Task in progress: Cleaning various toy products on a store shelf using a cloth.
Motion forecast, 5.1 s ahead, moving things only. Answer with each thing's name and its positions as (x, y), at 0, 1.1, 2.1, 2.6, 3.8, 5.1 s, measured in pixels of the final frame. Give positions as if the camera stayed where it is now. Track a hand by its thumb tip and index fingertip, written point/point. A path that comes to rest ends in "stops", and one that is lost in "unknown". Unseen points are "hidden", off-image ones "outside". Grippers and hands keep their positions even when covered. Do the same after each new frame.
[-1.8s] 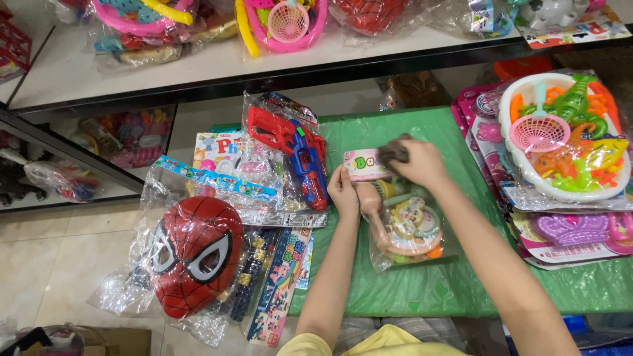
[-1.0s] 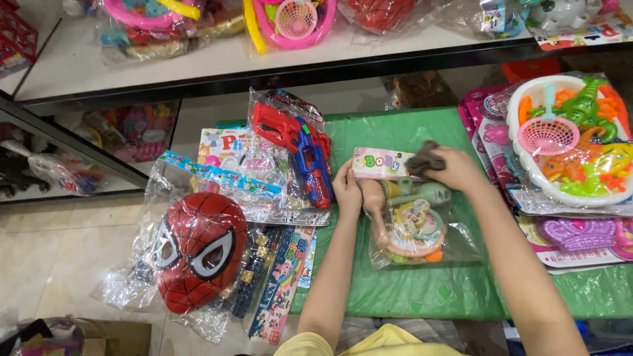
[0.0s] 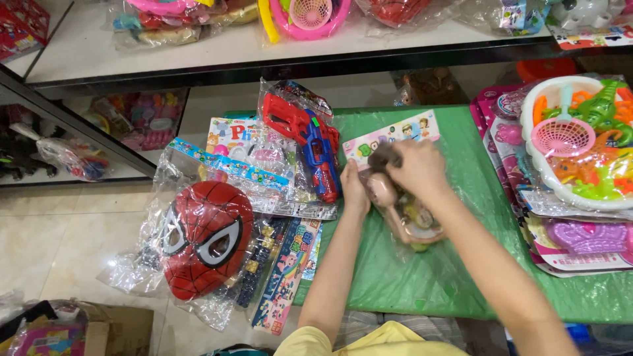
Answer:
bagged baby rattle toy set: (404, 188) (404, 185) (409, 177) (410, 169) (401, 174) (404, 180)
dark gray-brown cloth: (384, 156) (450, 145) (369, 182) (389, 203) (447, 139) (428, 163)
left hand: (350, 161)/(362, 155) (351, 162)/(361, 153) (355, 156)/(371, 151) (351, 156)/(366, 150) (353, 160)/(361, 152) (389, 175)/(380, 166)
right hand: (388, 165)/(392, 150) (446, 141)/(457, 131) (387, 207)/(369, 189) (401, 215)/(377, 197) (437, 145)/(451, 133) (421, 168)/(424, 151)

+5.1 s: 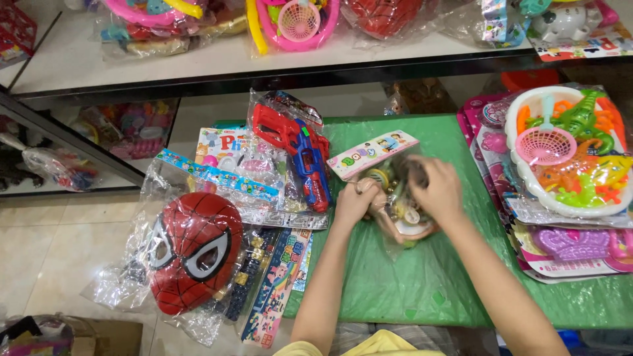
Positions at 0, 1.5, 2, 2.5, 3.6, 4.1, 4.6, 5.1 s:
bagged baby rattle toy set: (392, 191) (396, 185) (402, 186) (397, 181) (395, 177) (391, 180) (403, 173) (405, 162)
dark gray-brown cloth: (414, 174) (423, 195) (450, 177) (409, 197) (395, 225) (440, 181) (464, 176) (462, 168)
left hand: (377, 186)/(369, 177) (387, 195)/(375, 175) (388, 192)/(373, 178) (384, 187)/(366, 180) (377, 185)/(358, 175) (376, 186)/(359, 174) (381, 197)/(371, 176) (380, 191)/(354, 158)
right hand: (409, 179)/(410, 163) (417, 199)/(424, 187) (442, 180)/(456, 172) (410, 213)/(409, 191) (401, 257)/(379, 241) (434, 190)/(441, 177) (448, 183)/(445, 155) (438, 187)/(449, 161)

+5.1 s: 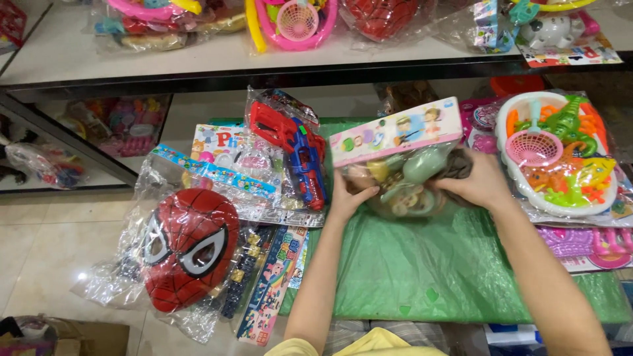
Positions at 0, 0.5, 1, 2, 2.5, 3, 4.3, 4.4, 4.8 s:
bagged baby rattle toy set: (401, 163) (407, 174) (404, 195) (403, 198) (401, 199) (404, 198) (411, 191) (413, 190) (408, 185)
dark gray-brown cloth: (456, 170) (402, 204) (399, 155) (404, 150) (376, 163) (403, 160) (381, 187) (378, 192) (400, 237)
left hand: (376, 191)/(351, 158) (376, 194)/(354, 151) (346, 174)/(359, 167) (358, 177)/(362, 164) (356, 176)/(355, 161) (355, 179)/(355, 173) (359, 178)/(359, 169) (361, 179)/(362, 169) (352, 175)/(354, 168)
right hand: (433, 187)/(443, 163) (405, 207)/(409, 179) (403, 148)/(415, 128) (401, 157)/(404, 140) (370, 165)/(374, 148) (403, 166)/(401, 155) (384, 195)/(381, 178) (386, 191)/(380, 174) (403, 262)/(376, 239)

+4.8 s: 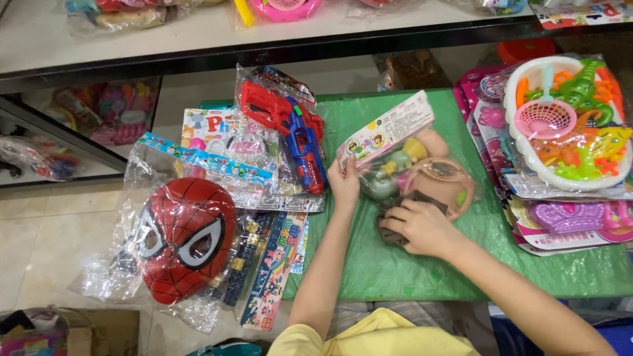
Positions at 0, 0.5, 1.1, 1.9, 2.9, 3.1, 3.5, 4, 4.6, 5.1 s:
bagged baby rattle toy set: (410, 163) (410, 162) (398, 165) (393, 157) (386, 152) (374, 147) (389, 150) (389, 153) (391, 154) (395, 153)
dark gray-brown cloth: (404, 218) (383, 160) (425, 128) (438, 134) (419, 156) (389, 166) (385, 215) (430, 132) (440, 136) (463, 169)
left hand: (352, 155)/(353, 148) (351, 151)/(351, 145) (384, 168)/(374, 153) (360, 154)/(349, 145) (371, 163)/(354, 154) (368, 165)/(355, 155) (369, 173)/(359, 154) (376, 175)/(360, 150) (380, 173)/(362, 149) (377, 172)/(358, 153)
right hand: (408, 242)/(380, 221) (375, 156)/(373, 138) (424, 115)/(438, 106) (430, 129)/(445, 115) (421, 169)/(414, 151) (391, 173)/(385, 148) (392, 225)/(373, 204) (407, 136)/(416, 119) (426, 144)/(440, 132) (457, 162)/(462, 152)

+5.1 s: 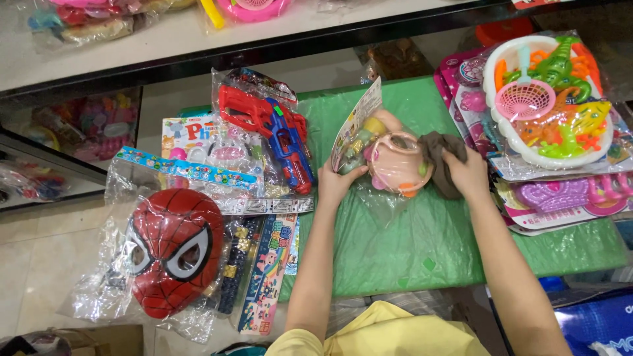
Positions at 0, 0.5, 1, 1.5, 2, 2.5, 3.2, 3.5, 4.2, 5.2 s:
bagged baby rattle toy set: (382, 148) (379, 152) (379, 149) (368, 152) (372, 138) outside outside outside outside hidden
dark gray-brown cloth: (443, 160) (398, 125) (407, 198) (477, 189) (496, 191) stops
bagged red and blue toy gun: (269, 130) (269, 130) (269, 130) (269, 130) (269, 130) (269, 130) (269, 130) (269, 130) (269, 130) (325, 132)
left hand: (365, 169)/(345, 151) (364, 172)/(347, 148) (363, 172)/(342, 158) (351, 156)/(327, 140) (371, 135)/(341, 118) (386, 69)/(320, 49) outside outside (293, 86)/(264, 52) (288, 191)/(280, 174)
right hand: (444, 151)/(448, 141) (395, 124)/(400, 109) (411, 209)/(401, 191) (411, 202)/(415, 160) (395, 163)/(404, 144) (446, 11)/outside outside outside (344, 65)/(346, 23) (359, 157)/(368, 125)

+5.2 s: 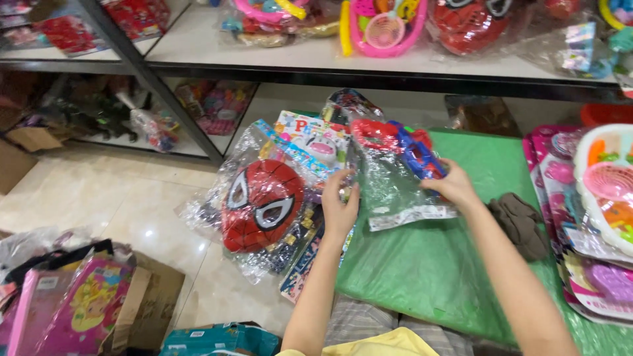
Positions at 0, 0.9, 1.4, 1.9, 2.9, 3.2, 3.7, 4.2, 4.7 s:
dark gray-brown cloth: (518, 224) (530, 206) (460, 139) (449, 154) (412, 138) (417, 133) (442, 137) (448, 132) (472, 134)
bagged red and blue toy gun: (401, 153) (437, 176) (422, 178) (430, 176) (434, 173) (440, 171) (435, 174) (437, 173) (440, 170)
left hand: (358, 187)/(357, 171) (404, 187)/(390, 187) (414, 199)/(396, 191) (418, 204)/(397, 196) (417, 208)/(400, 170) stops
right hand: (423, 185)/(439, 161) (507, 219)/(512, 197) (453, 154)/(456, 144) (435, 162)/(433, 155) (412, 155)/(407, 148) (413, 143)/(415, 135) (436, 148)/(440, 140) (442, 146)/(441, 141) (463, 146)/(466, 138)

